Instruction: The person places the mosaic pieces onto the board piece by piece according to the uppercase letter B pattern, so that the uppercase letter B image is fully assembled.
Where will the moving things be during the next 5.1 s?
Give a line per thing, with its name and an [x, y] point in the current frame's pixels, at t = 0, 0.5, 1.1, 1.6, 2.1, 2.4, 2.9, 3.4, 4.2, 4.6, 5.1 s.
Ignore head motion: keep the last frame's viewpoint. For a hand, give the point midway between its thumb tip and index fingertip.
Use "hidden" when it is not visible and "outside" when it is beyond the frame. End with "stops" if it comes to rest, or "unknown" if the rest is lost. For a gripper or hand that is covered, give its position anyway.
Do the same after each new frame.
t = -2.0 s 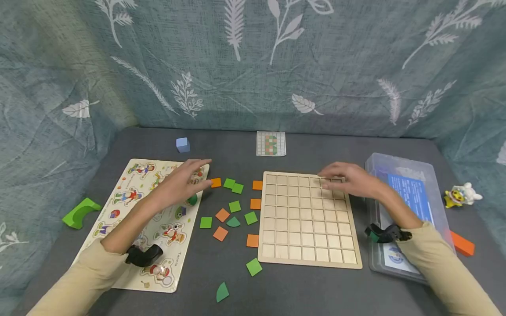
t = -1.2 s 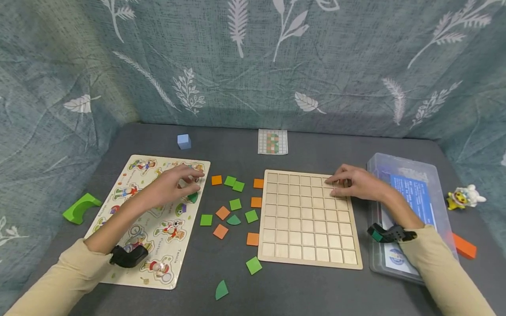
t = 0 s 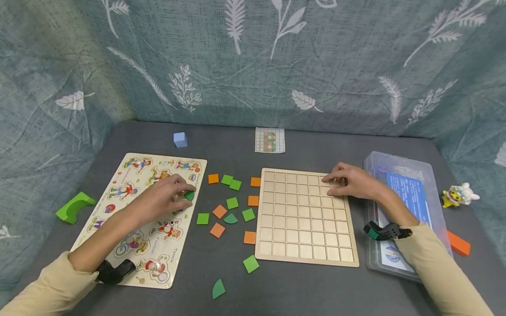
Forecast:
dark green quarter-circle tile: [189, 196] [189, 195] [189, 196] [228, 190] [309, 188] [314, 186] [316, 188] stops
left hand: [185, 197] [187, 197] [187, 198] [225, 190] [301, 191] [305, 191] [308, 192] [304, 192] [224, 173] [219, 176] [221, 182]

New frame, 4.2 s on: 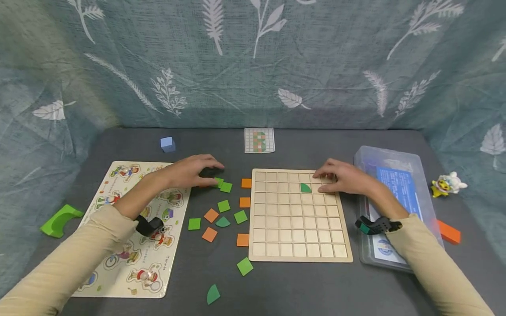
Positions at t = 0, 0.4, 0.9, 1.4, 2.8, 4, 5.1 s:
light green square tile: [219, 182] [219, 182] [218, 183] [245, 173] [295, 187] stops
left hand: [214, 176] [209, 179] [211, 185] [239, 176] [286, 188] [151, 193] [147, 199]

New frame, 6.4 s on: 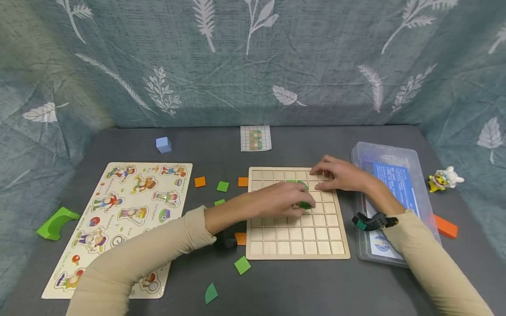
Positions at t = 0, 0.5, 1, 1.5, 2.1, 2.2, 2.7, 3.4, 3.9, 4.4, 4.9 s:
left hand: [295, 207] [299, 207] [302, 206] [295, 206] [288, 206] [290, 206] [224, 217] [194, 231] [207, 273] [203, 299] [205, 293]

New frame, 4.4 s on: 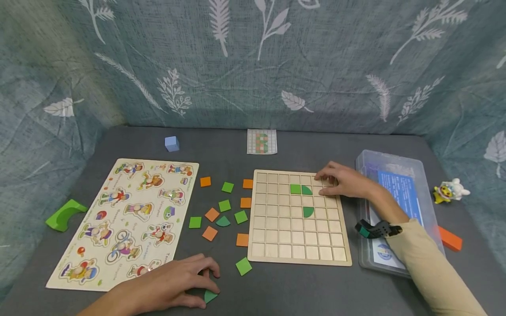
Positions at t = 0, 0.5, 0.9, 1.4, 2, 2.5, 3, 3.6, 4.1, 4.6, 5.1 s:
dark green quarter-circle tile: [210, 296] [210, 290] [216, 284] [298, 236] [315, 226] [314, 223] [315, 223] [312, 220] [311, 222] stops
left hand: [205, 298] [207, 292] [215, 285] [289, 237] [305, 229] [306, 226] [311, 220] [304, 222] [301, 225] [261, 224] [209, 219]

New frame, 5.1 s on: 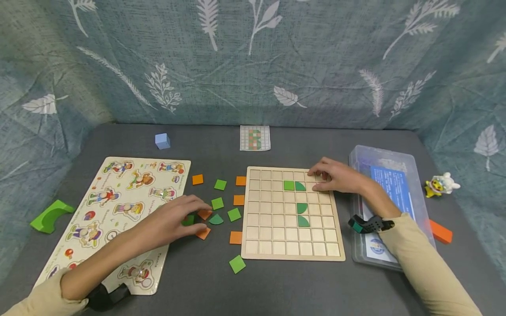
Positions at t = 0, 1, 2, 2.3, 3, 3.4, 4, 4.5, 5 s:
dark green quarter-circle tile: [216, 219] [215, 220] [215, 220] [253, 230] hidden hidden [305, 247] stops
left hand: [202, 218] [210, 219] [214, 221] [243, 230] [292, 248] [291, 246] [258, 237] [187, 213] [198, 215]

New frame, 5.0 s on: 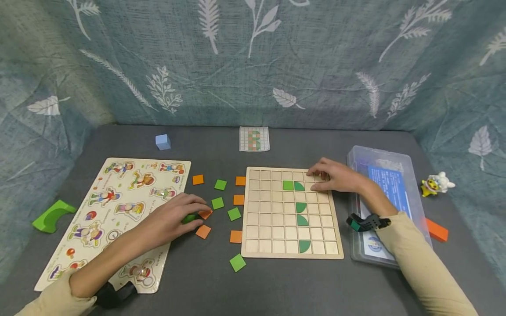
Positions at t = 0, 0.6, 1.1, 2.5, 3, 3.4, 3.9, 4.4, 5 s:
orange square tile: [206, 213] [204, 215] [207, 213] [258, 230] [279, 232] stops
left hand: [198, 215] [200, 216] [202, 213] [250, 229] [268, 232] [268, 232] [265, 231] [193, 178] [191, 182]

